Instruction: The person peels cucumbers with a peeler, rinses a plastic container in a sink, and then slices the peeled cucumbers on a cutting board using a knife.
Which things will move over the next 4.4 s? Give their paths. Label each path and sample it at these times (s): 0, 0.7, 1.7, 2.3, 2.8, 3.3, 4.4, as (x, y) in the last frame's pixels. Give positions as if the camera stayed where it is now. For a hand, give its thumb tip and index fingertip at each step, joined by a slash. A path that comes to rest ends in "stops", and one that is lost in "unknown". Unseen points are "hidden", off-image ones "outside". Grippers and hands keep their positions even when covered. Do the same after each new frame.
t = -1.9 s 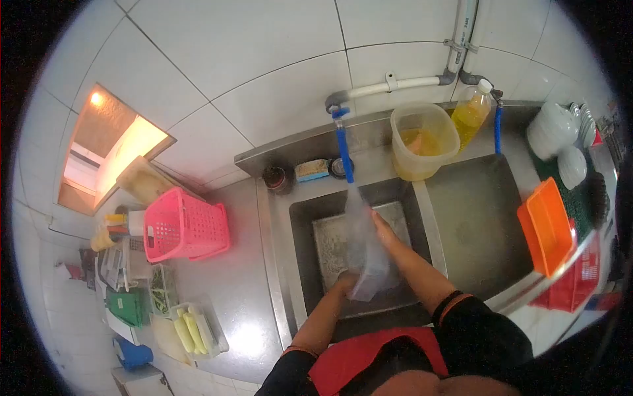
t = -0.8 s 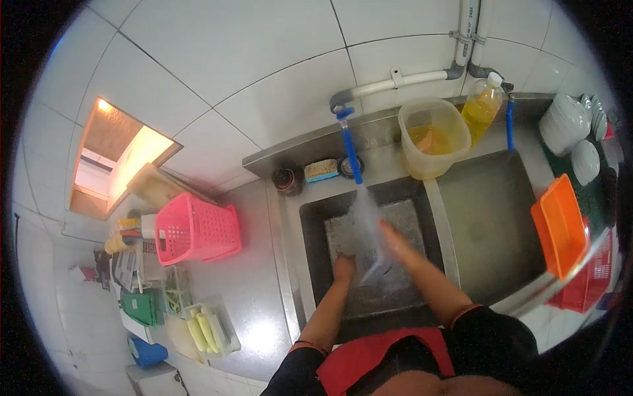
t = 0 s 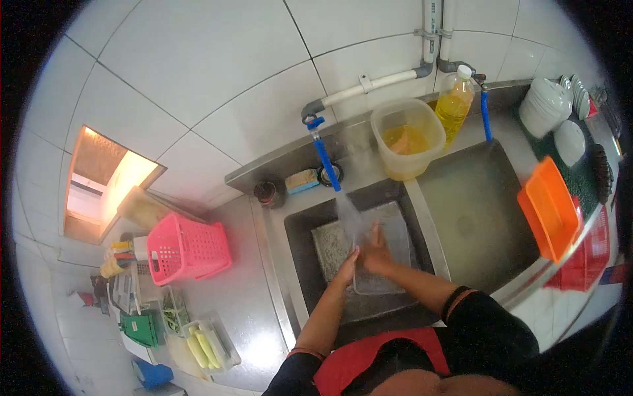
clear empty plastic container: (382, 256) (368, 250) (360, 241) (361, 307) (309, 368) outside (173, 348)
left hand: (358, 244)/(360, 244) (339, 249)/(346, 245) (347, 261)/(341, 247) (318, 333)/(314, 329) (274, 388)/(268, 390) outside (162, 361)/(164, 358)
right hand: (362, 248)/(366, 231) (387, 248)/(384, 239) (388, 279)/(394, 230) (311, 125)/(318, 113) (317, 279)/(322, 263) outside (115, 274)/(108, 267)

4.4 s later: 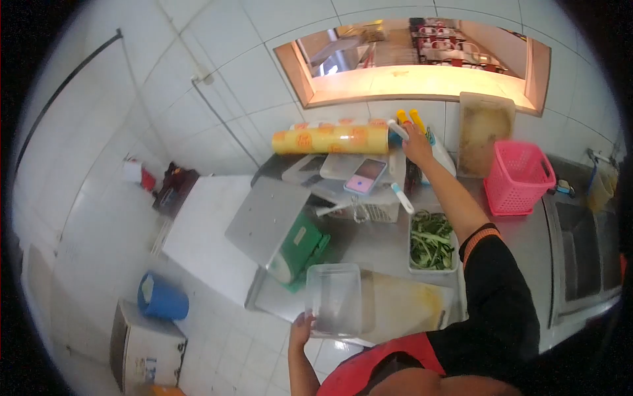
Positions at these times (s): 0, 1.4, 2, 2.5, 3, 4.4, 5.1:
clear empty plastic container: (333, 300) (328, 277) stops
red-handled knife: (408, 129) (502, 183) (525, 370) (501, 389) (446, 346) (423, 317) (424, 261)
peeled cucumber: hidden hidden (480, 298) (496, 299) (427, 315) (407, 320) (400, 312)
left hand: (309, 313)/(309, 310) (298, 279)/(301, 285) (446, 307)/(443, 289) (496, 311)/(490, 284) (426, 326)/(431, 300) (409, 325)/(413, 306) (402, 315)/(406, 300)
right hand: (405, 139)/(404, 124) (542, 195)/(539, 196) (504, 375)/(513, 366) outside (444, 366)/(449, 365) (425, 339)/(428, 339) (428, 294)/(436, 287)

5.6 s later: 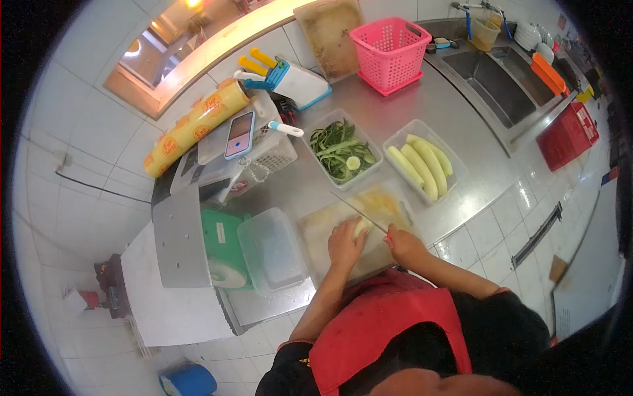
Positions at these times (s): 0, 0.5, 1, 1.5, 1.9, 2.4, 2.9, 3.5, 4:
red-handled knife: (366, 218) (366, 218) (361, 217) (363, 221) (363, 220) (360, 222) (365, 227) (360, 228) (359, 232)
left hand: (365, 228)/(358, 217) (366, 228)/(359, 217) (366, 228)/(357, 219) (365, 228)/(355, 219) (364, 232)/(357, 221) (363, 233)/(355, 225) (361, 236)/(354, 228) stops
right hand: (385, 237)/(393, 232) (384, 237)/(391, 233) (381, 235)/(389, 232) (380, 239)/(389, 235) (381, 236)/(389, 232) (379, 240)/(387, 236) (379, 243)/(388, 239) (378, 244)/(385, 240) (376, 248)/(383, 244)

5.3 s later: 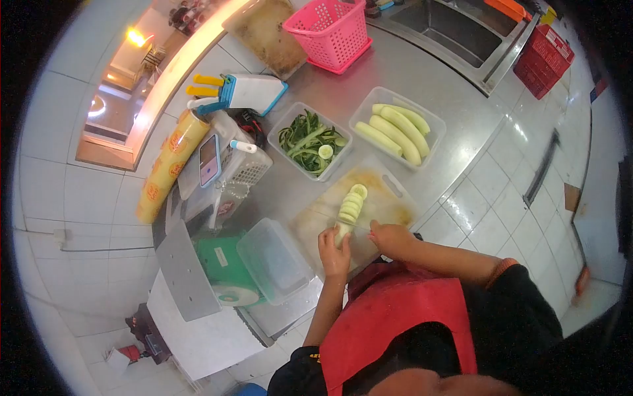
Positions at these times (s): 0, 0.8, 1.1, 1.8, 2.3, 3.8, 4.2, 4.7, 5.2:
red-handled knife: (349, 224) (349, 229) (348, 238) (347, 231) (351, 239) (348, 248) (351, 247) (349, 245) (399, 191)
small cucumber end stub: hidden hidden hidden hidden hidden hidden (335, 252) (335, 255) (306, 195)
left hand: (348, 233)/(337, 227) (344, 239)/(337, 231) (345, 239)/(336, 236) (342, 242)/(336, 237) (342, 243)/(334, 239) (339, 249)/(334, 247) (340, 250)/(333, 247) (342, 254)/(330, 256) (313, 196)/(298, 191)
right hand: (370, 235)/(378, 229) (372, 238)/(378, 232) (367, 245)/(375, 237) (372, 240)/(378, 233) (370, 246)/(377, 239) (369, 254)/(377, 247) (375, 252)/(380, 245) (377, 253)/(385, 250) (413, 208)/(416, 200)

